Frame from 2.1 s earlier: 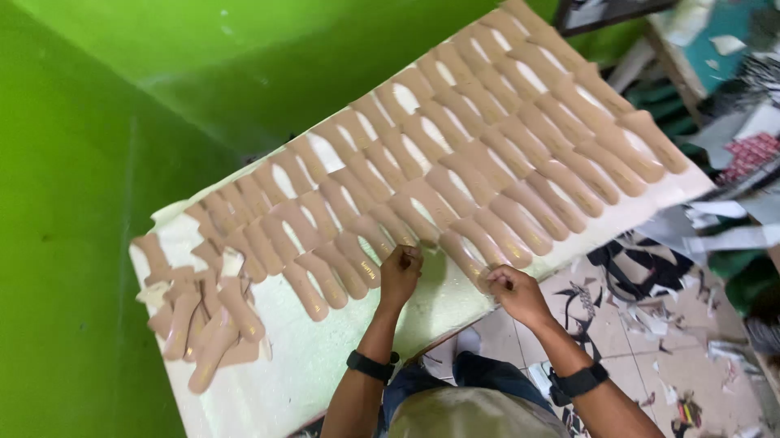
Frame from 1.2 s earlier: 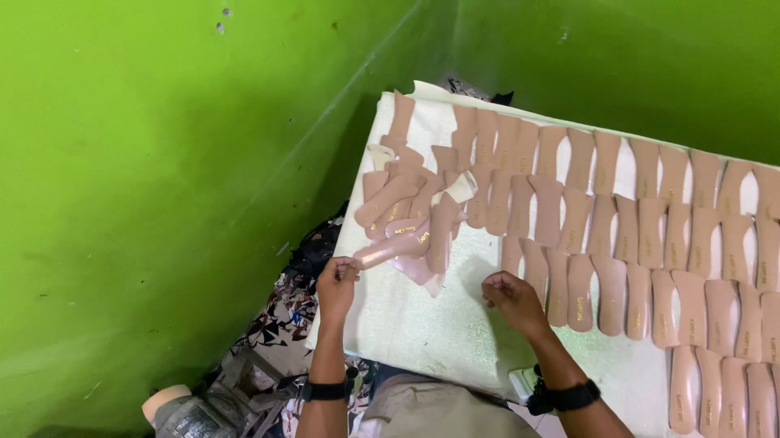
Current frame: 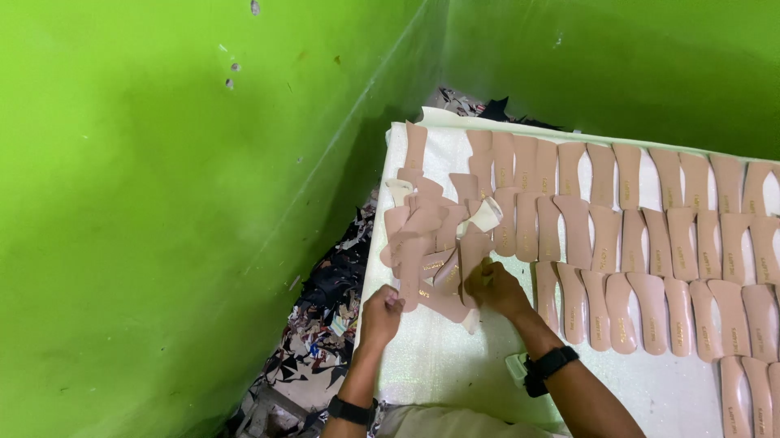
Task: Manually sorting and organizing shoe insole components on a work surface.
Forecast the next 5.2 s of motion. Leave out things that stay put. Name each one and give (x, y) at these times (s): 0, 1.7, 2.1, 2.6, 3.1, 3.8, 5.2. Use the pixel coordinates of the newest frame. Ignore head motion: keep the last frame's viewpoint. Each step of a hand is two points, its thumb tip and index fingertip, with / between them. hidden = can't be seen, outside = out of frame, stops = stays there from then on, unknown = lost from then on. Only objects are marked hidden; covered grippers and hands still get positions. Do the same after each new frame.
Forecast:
tan insole with gold lettering: (414, 148) (427, 161) (471, 193) (569, 342) (628, 419) (703, 432) (709, 415)
left hand: (401, 302)/(397, 301) (404, 316)/(400, 306) (399, 312)/(396, 300) (408, 319)/(409, 308) (639, 387)/(627, 379) (701, 391)/(688, 387) (696, 386)/(688, 375)
right hand: (472, 275)/(488, 271) (434, 152)/(436, 148) (485, 175)/(485, 164) (568, 323)/(563, 321) (635, 390)/(631, 376) outside outside

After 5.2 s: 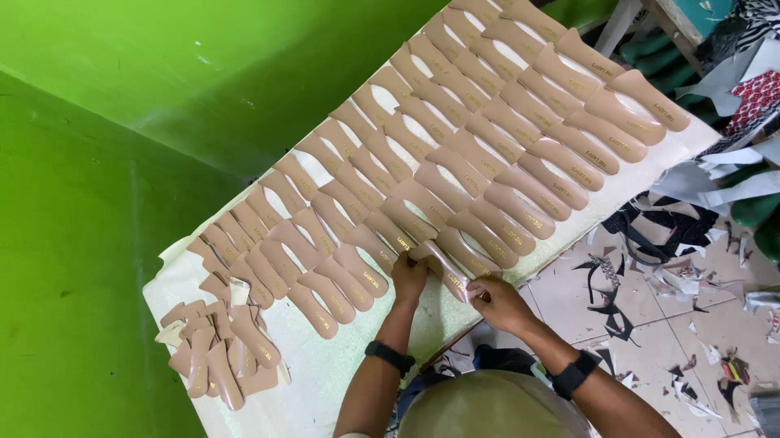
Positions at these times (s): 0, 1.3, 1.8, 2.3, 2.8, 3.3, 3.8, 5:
tan insole with gold lettering: (444, 270) (451, 274) (451, 274) (450, 273) (447, 274) (428, 279) stops
left hand: (424, 260)/(422, 255) (431, 262)/(424, 265) (432, 262)/(424, 266) (433, 261)/(423, 265) (430, 259)/(417, 260) (348, 307)/(349, 305) (235, 405)/(236, 400) (209, 422)/(205, 414)
right hand: (472, 301)/(469, 290) (482, 303)/(481, 290) (481, 307)/(481, 288) (481, 310)/(480, 288) (480, 311)/(475, 289) (431, 307)/(428, 300) (322, 359)/(322, 353) (236, 337)/(236, 318)

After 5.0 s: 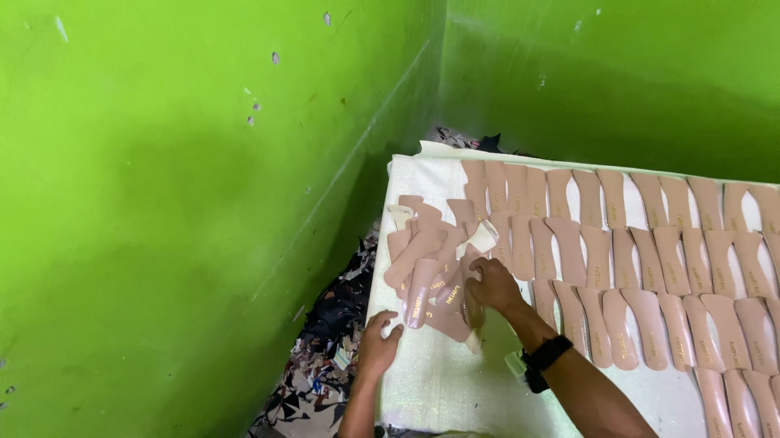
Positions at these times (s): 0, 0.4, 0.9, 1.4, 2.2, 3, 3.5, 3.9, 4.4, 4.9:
tan insole with gold lettering: (475, 186) (475, 186) (472, 184) (474, 196) (477, 189) (470, 344) (514, 347) (579, 368) (627, 414) (661, 426)
left hand: (399, 326)/(395, 314) (391, 339)/(386, 328) (394, 353)/(388, 341) (390, 353)/(386, 342) (393, 344)/(389, 335) (472, 333)/(469, 314) (516, 329)/(513, 322) (604, 388)/(598, 359) (675, 434)/(668, 420) (674, 422)/(670, 414)
right hand: (469, 283)/(474, 266) (464, 216)/(461, 204) (466, 180)/(462, 157) (462, 181)/(466, 179) (492, 162)/(489, 156) (472, 312)/(466, 299) (536, 377)/(532, 364) (602, 417)/(603, 417) outside outside

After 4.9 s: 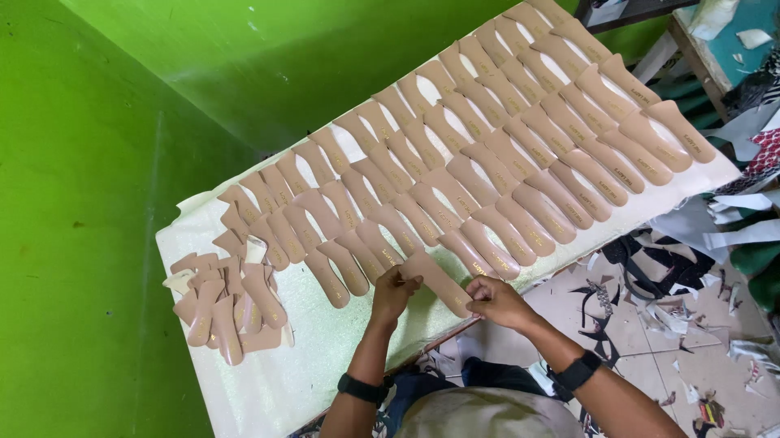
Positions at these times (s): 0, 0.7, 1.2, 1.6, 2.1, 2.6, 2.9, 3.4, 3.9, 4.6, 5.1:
tan insole with gold lettering: (438, 282) (446, 275) (452, 273) (455, 271) (456, 270) (453, 271) (452, 270) (446, 276) (441, 277) (367, 293) (367, 293)
left hand: (420, 279)/(420, 274) (424, 268)/(417, 271) (423, 263)/(420, 262) (427, 259)/(423, 260) (432, 260)/(425, 261) (430, 259)/(424, 262) (432, 260)/(426, 263) (436, 263)/(431, 269) (439, 258)/(434, 264) (258, 329)/(262, 328) (190, 379)/(191, 378)
right hand: (469, 308)/(469, 299) (473, 304)/(474, 292) (477, 309)/(476, 300) (479, 310)/(475, 297) (479, 311)/(472, 294) (477, 312)/(469, 290) (477, 312)/(469, 290) (479, 311)/(471, 292) (485, 305)/(476, 287) (403, 290)/(401, 283) (266, 307)/(263, 303)

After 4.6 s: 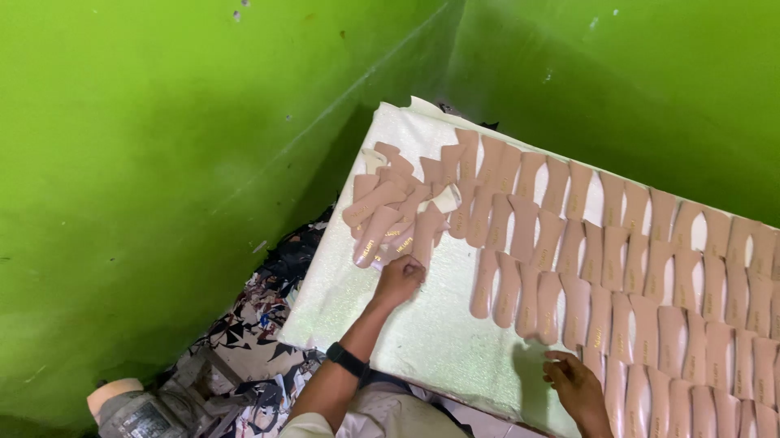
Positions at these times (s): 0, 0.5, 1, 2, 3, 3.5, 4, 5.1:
tan insole with gold lettering: (450, 164) (450, 164) (450, 164) (455, 173) (461, 160) (446, 241) (420, 293) (493, 337)
left hand: (423, 272)/(423, 273) (335, 247)/(335, 246) (333, 262)/(327, 236) (333, 273)/(331, 240) (334, 271)/(332, 240) (351, 240)/(353, 231) (424, 277)/(421, 275) (502, 309)/(502, 305)
right hand: (551, 366)/(549, 357) (455, 268)/(450, 260) (440, 205)/(437, 201) (450, 163)/(445, 144) (474, 130)/(476, 126) (465, 220)/(465, 210) (429, 268)/(433, 247) (514, 371)/(511, 367)

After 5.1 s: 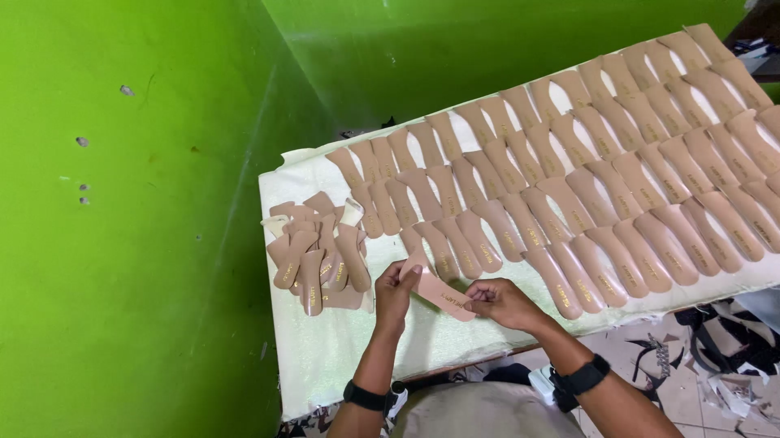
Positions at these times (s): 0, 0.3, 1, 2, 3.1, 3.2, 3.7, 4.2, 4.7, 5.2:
tan insole with gold lettering: (439, 291) (474, 293) (517, 283) (528, 286) (527, 286) (527, 285) (527, 282) stops
left hand: (416, 268)/(418, 263) (453, 270)/(453, 265) (521, 285)/(518, 284) (527, 290)/(517, 289) (522, 281)/(518, 290) (522, 280)/(520, 291) (520, 280)/(517, 292) (492, 288)/(495, 288) (336, 307)/(341, 304) (287, 306)/(288, 304)
right hand: (467, 307)/(465, 305) (505, 305)/(503, 303) (558, 308)/(557, 305) (565, 326)/(559, 318) (562, 327)/(554, 316) (562, 324)/(554, 314) (559, 321)/(551, 313) (537, 302)/(527, 293) (418, 297)/(412, 295) (368, 279)/(366, 276)

